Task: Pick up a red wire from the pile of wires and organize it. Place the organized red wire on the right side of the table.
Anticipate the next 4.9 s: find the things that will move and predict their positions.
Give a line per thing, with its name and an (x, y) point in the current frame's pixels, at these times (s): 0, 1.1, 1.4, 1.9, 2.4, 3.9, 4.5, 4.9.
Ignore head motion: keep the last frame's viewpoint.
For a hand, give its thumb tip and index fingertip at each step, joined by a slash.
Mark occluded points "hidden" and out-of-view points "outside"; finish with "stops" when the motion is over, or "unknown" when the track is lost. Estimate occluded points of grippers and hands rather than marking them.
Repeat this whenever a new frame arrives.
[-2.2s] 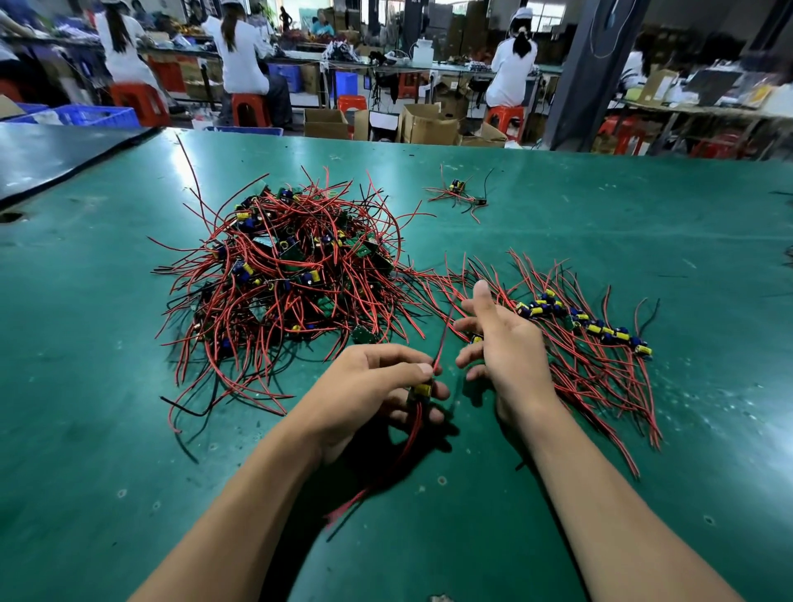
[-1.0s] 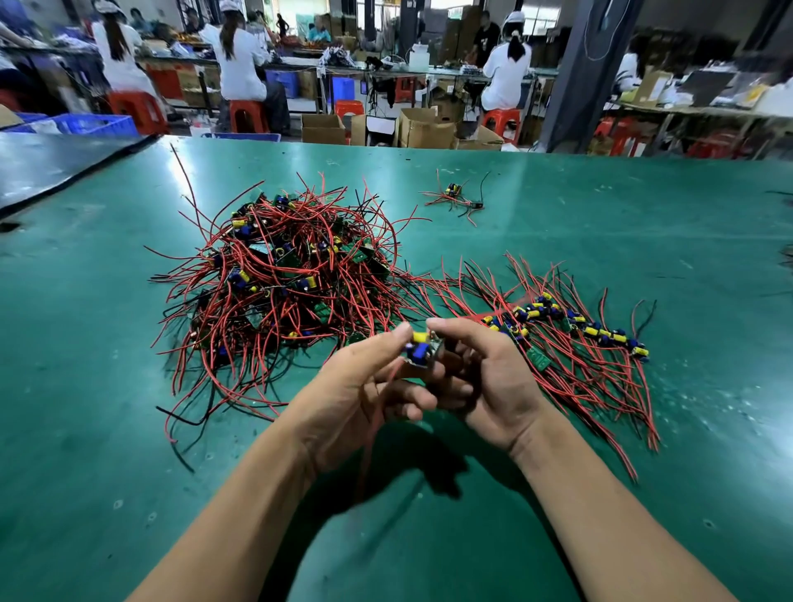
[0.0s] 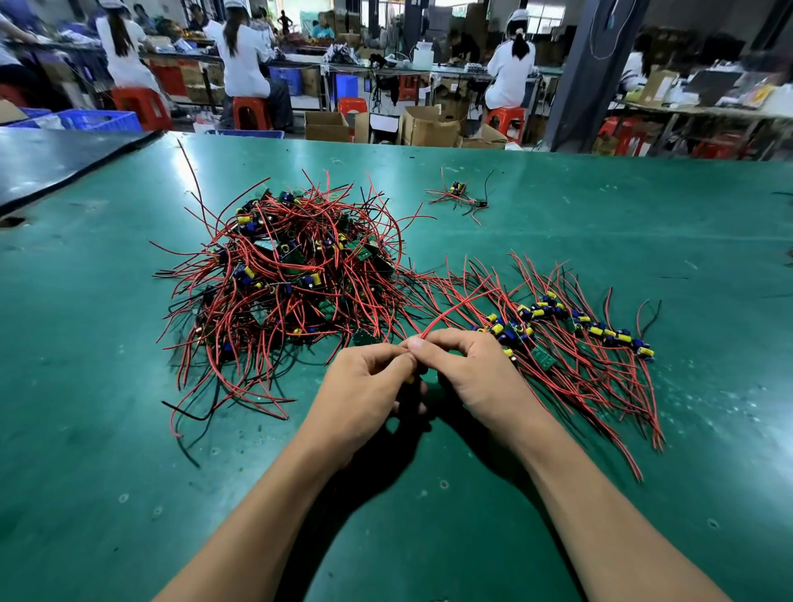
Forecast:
small circuit board with red wires: (413, 382) (412, 392) (423, 406) (424, 425) (417, 379) hidden hidden hidden
small circuit board with red wires: (364, 338) (364, 338) (364, 338) (364, 338) (364, 338) (369, 349) (424, 350) (491, 300)
left hand: (412, 356)/(429, 369) (418, 359)/(431, 374) (436, 376)/(444, 399) (451, 399)/(457, 421) (409, 329)/(431, 357) (388, 347)/(382, 321) (426, 347)/(418, 315) (400, 342)/(406, 344)
right hand: (409, 341)/(402, 357) (414, 332)/(397, 352) (441, 313)/(431, 337) (477, 300)/(479, 323) (464, 289)/(442, 321) (410, 357)/(410, 358) (417, 360)/(403, 328) (483, 279)/(450, 290)

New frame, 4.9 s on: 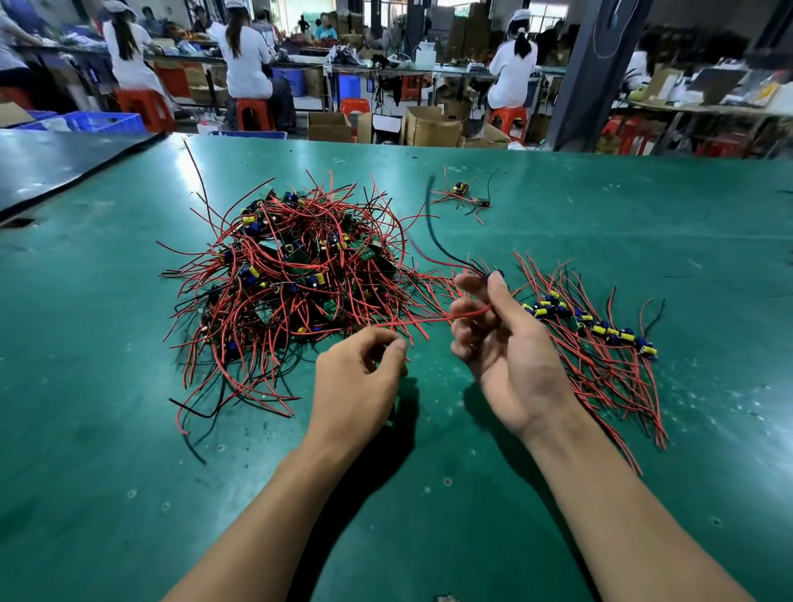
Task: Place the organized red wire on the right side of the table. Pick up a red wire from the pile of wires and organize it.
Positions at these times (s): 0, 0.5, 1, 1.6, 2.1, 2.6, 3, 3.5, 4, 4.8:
small circuit board with red wires: (493, 298) (417, 334) (409, 363) (429, 384) (417, 389) (420, 406) (413, 402) (412, 406) (416, 414) (381, 332)
left hand: (403, 340)/(409, 342) (399, 319)/(424, 334) (416, 339)/(431, 353) (428, 366)/(446, 366) (423, 352)/(435, 366) (440, 376)/(445, 395) (426, 362)/(433, 378) (434, 372)/(440, 391) (445, 381)/(448, 402) (366, 299)/(381, 310)
right hand: (485, 277)/(452, 288) (399, 331)/(419, 391) (402, 339)/(399, 329) (434, 312)/(440, 325) (413, 338)/(399, 345) (461, 306)/(450, 329) (442, 309)/(427, 334) (447, 314)/(442, 319) (477, 294)/(471, 305) (380, 375)/(391, 363)

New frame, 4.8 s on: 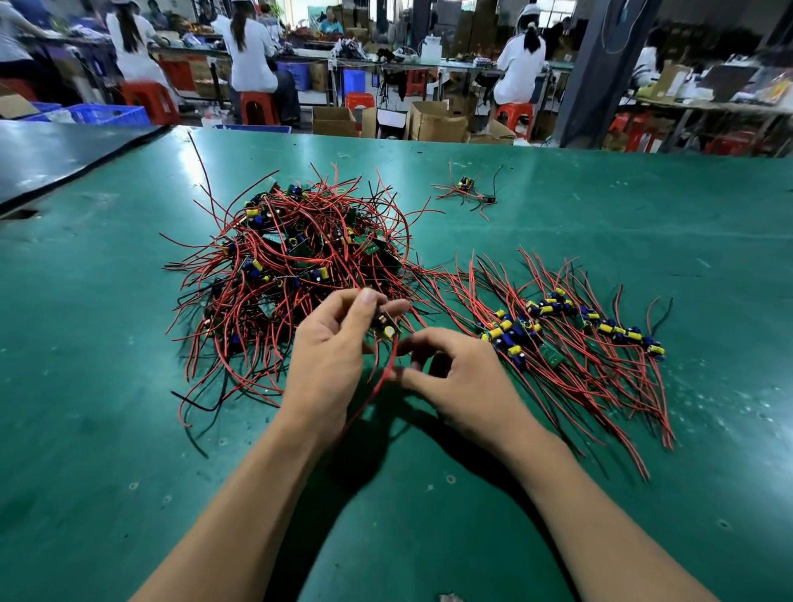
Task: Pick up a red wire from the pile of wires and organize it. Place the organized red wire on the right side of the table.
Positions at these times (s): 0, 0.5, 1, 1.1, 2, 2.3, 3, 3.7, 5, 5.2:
small circuit board with red wires: (385, 326) (408, 304) (422, 365) (427, 367) (422, 390) (431, 403) (414, 390) (412, 402) hidden hidden
left hand: (371, 293)/(386, 305) (392, 301)/(392, 299) (427, 332)/(434, 349) (431, 343)/(432, 353) (433, 370)/(441, 378) (441, 380)/(451, 387) (432, 362)/(437, 376) (441, 379)/(442, 394) (360, 317)/(327, 285) (355, 315)/(332, 298)
right hand: (384, 370)/(395, 358) (433, 304)/(425, 329) (425, 330)/(440, 354) (424, 330)/(437, 353) (425, 328)/(420, 348) (456, 309)/(449, 329) (427, 325)/(430, 333) (481, 288)/(483, 310) (411, 352)/(420, 341) (436, 341)/(448, 332)

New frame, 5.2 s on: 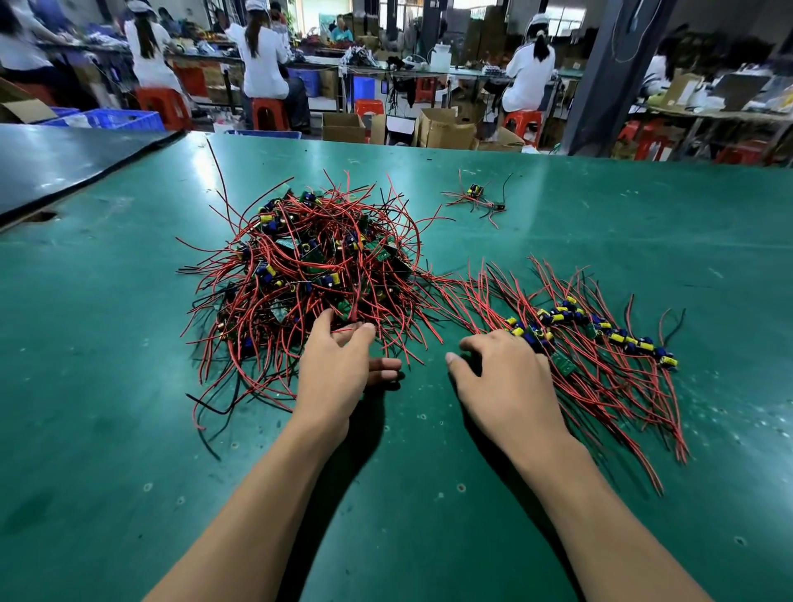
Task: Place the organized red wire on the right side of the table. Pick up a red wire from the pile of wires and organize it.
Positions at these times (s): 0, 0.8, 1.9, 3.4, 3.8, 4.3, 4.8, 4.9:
small circuit board with red wires: hidden hidden (406, 322) (430, 374) (424, 364) (486, 339) (513, 369) (517, 369)
left hand: (368, 322)/(345, 305) (402, 333)/(416, 350) (463, 354)/(461, 278) (414, 347)/(433, 320) (407, 337)/(418, 310) (373, 327)/(370, 299) (443, 346)/(446, 351) (462, 360)/(461, 364)
right hand: (448, 349)/(459, 340) (419, 364)/(431, 337) (450, 307)/(441, 305) (449, 326)/(434, 335) (458, 324)/(444, 332) (502, 292)/(493, 294) (492, 293)/(471, 303) (502, 286)/(469, 305)

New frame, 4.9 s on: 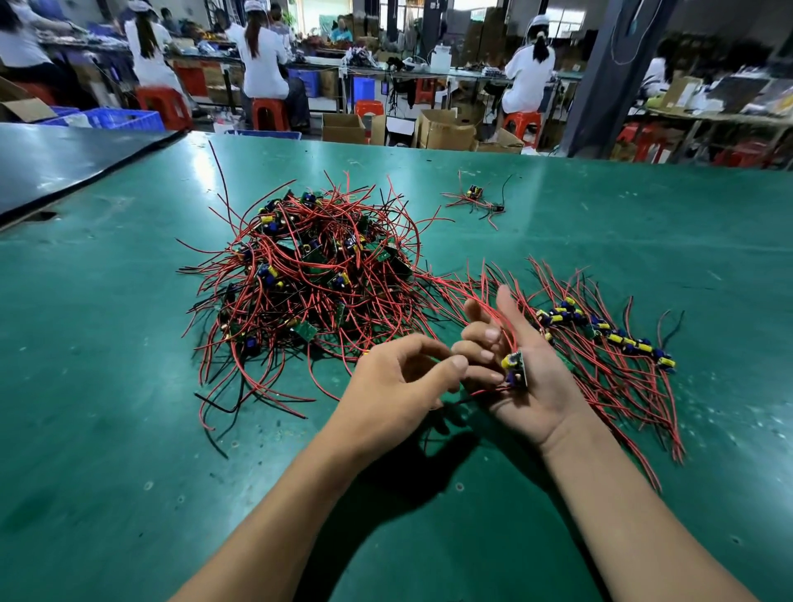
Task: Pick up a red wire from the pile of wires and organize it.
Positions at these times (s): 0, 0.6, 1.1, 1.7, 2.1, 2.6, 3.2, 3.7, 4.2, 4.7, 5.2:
small circuit board with red wires: (515, 370) (534, 377) (488, 377) (472, 352) (460, 339) (446, 362) (440, 391) (429, 394) (431, 400) stops
left hand: (461, 362)/(460, 365) (451, 355)/(460, 375) (466, 396)/(463, 380) (449, 381)/(449, 364) (436, 374)/(444, 364) (448, 364)/(458, 358) (449, 365)/(464, 371) (435, 363)/(448, 376) (444, 370)/(452, 378) (445, 364)/(449, 384) (445, 366)/(450, 386)
right hand: (501, 288)/(468, 306) (517, 281)/(471, 301) (473, 292)/(455, 318) (459, 324)/(459, 323) (460, 321)/(458, 318) (439, 330)/(433, 333) (445, 325)/(451, 336) (425, 342)/(422, 353) (467, 310)/(449, 336) (462, 316)/(448, 335) (462, 309)/(442, 332)

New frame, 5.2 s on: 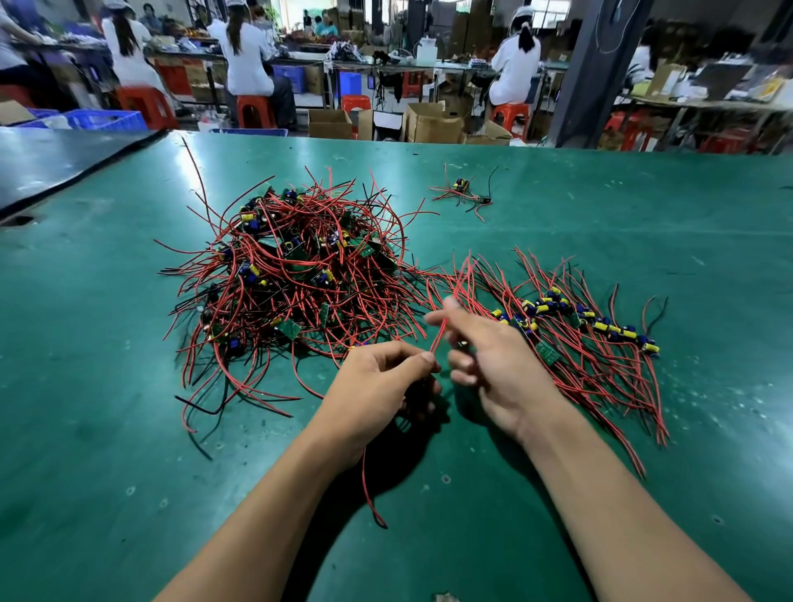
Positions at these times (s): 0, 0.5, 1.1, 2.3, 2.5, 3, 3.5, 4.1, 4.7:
small circuit board with red wires: (419, 395) (419, 403) (422, 386) (414, 343) (430, 348) (427, 356) (430, 382) (415, 394) (415, 400)
left hand: (428, 358)/(434, 378) (438, 368)/(441, 387) (433, 348)/(437, 358) (412, 323)/(430, 344) (421, 344)/(418, 344) (426, 343)/(434, 344) (438, 358)/(447, 367) (434, 367)/(445, 378) (436, 371)/(451, 377)
right hand: (444, 301)/(425, 324) (476, 292)/(447, 321) (491, 276)/(447, 309) (423, 325)/(432, 349) (428, 318)/(440, 339) (430, 306)/(402, 322) (420, 313)/(390, 338) (403, 337)/(380, 353) (447, 294)/(410, 325)

